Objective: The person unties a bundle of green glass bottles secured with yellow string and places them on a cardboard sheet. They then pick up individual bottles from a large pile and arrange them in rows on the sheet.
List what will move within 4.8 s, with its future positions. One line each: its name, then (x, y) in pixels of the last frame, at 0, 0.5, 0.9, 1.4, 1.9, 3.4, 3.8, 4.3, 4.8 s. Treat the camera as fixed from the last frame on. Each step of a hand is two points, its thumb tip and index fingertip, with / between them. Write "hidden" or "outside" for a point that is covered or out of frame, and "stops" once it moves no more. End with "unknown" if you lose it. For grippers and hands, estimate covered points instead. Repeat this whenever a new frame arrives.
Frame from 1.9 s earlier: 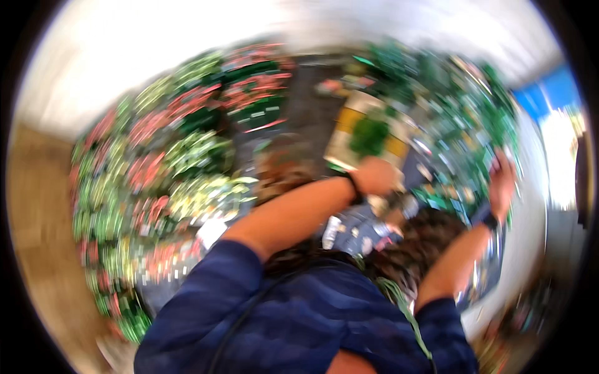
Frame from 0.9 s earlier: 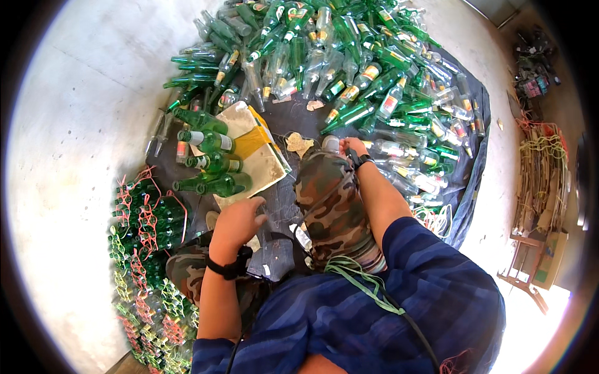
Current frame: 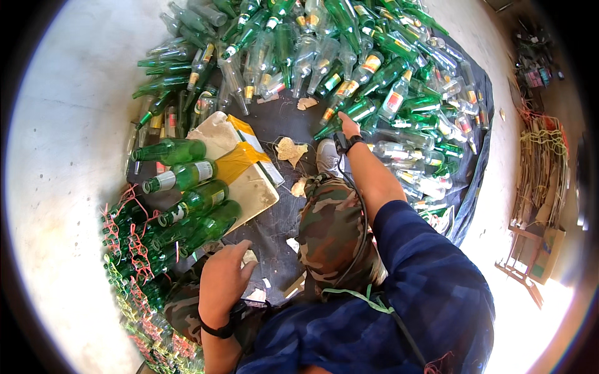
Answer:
green glass bottle: (350, 115) (344, 105) (247, 13) (90, 169) (65, 195) (179, 196) (183, 195) (179, 194) (177, 196)
small white rag: hidden hidden hidden hidden (153, 100) (176, 111) (175, 112) (183, 111) (183, 97)
left hand: (253, 265)/(249, 245) (257, 278)/(254, 266) (105, 256)/(90, 236) (106, 232)/(111, 203) (68, 249)/(72, 232) (155, 182)/(154, 187) (162, 188)/(158, 186) (158, 195)/(147, 180) (128, 208)/(124, 201)
right hand: (337, 112)/(343, 120) (343, 93)/(339, 97) outside (90, 185)/(90, 159) (150, 109)/(149, 101) (177, 132)/(180, 122) (179, 134)/(182, 125) (185, 132)/(188, 124) (186, 121)/(192, 113)

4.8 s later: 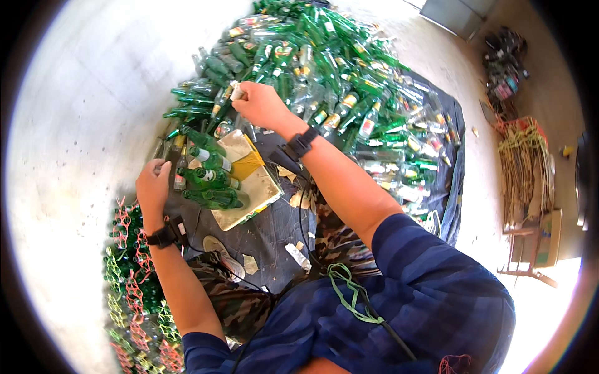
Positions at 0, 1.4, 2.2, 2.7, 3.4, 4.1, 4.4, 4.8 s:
small white rag: (237, 91) (293, 72) hidden hidden hidden hidden hidden hidden
left hand: (169, 165)/(164, 164) (274, 214)/(272, 213) (273, 199)/(274, 195) (278, 190)/(279, 185) (267, 212)/(263, 200) (257, 216)/(255, 203) stops
right hand: (237, 103)/(239, 102) (293, 74)/(293, 76) (305, 55)/(302, 56) (351, 52)/(349, 55) (361, 126)/(361, 126) (359, 152)/(355, 152) (364, 146)/(361, 148) (372, 137)/(367, 142)

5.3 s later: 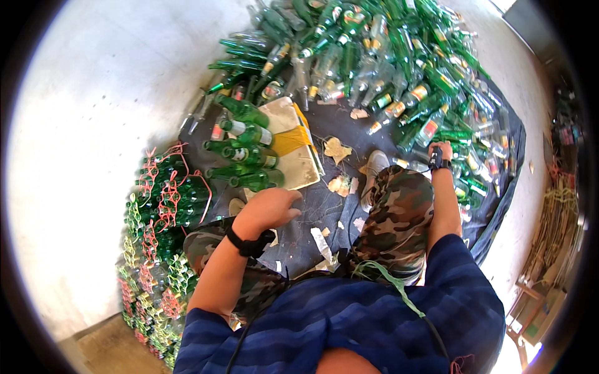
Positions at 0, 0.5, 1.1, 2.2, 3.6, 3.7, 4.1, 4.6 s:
green glass bottle with red label: (451, 137) (433, 51) (191, 43) (139, 142) (217, 128) (217, 130) stops
small white rag: hidden hidden hidden (201, 112) (267, 84) stops
left hand: (297, 213)/(297, 200) (213, 203)/(223, 196) (175, 138)/(169, 125) (166, 139)/(153, 122) (215, 118)/(211, 114) (215, 119)/(211, 115) (215, 124)/(213, 123) (215, 126)/(213, 124)
right hand: (434, 140)/(434, 144) (431, 47)/(428, 57) (243, 100)/(255, 107) (202, 140)/(209, 131) (265, 97)/(272, 95) stops

